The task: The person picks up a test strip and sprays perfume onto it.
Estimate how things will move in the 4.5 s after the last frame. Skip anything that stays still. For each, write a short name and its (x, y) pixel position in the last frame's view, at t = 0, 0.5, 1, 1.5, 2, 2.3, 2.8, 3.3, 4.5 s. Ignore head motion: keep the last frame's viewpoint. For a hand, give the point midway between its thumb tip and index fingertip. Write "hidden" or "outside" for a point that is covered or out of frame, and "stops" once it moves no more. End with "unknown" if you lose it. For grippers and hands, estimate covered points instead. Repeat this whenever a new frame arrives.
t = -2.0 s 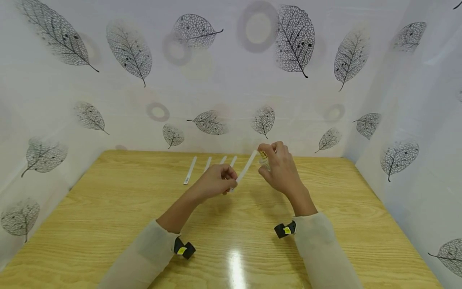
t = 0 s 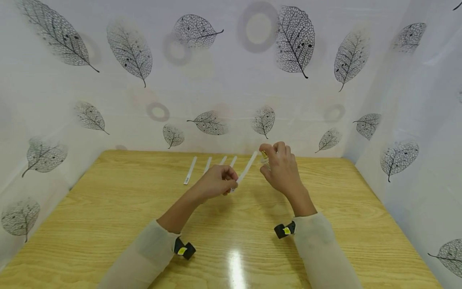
left hand: (237, 183) (235, 182) (232, 179) (234, 177) (236, 174) (235, 175) (235, 176) (234, 178) (230, 174)
right hand: (263, 157) (262, 156) (264, 156) (263, 157) (261, 160) (262, 161) (262, 165) (261, 167) (265, 169)

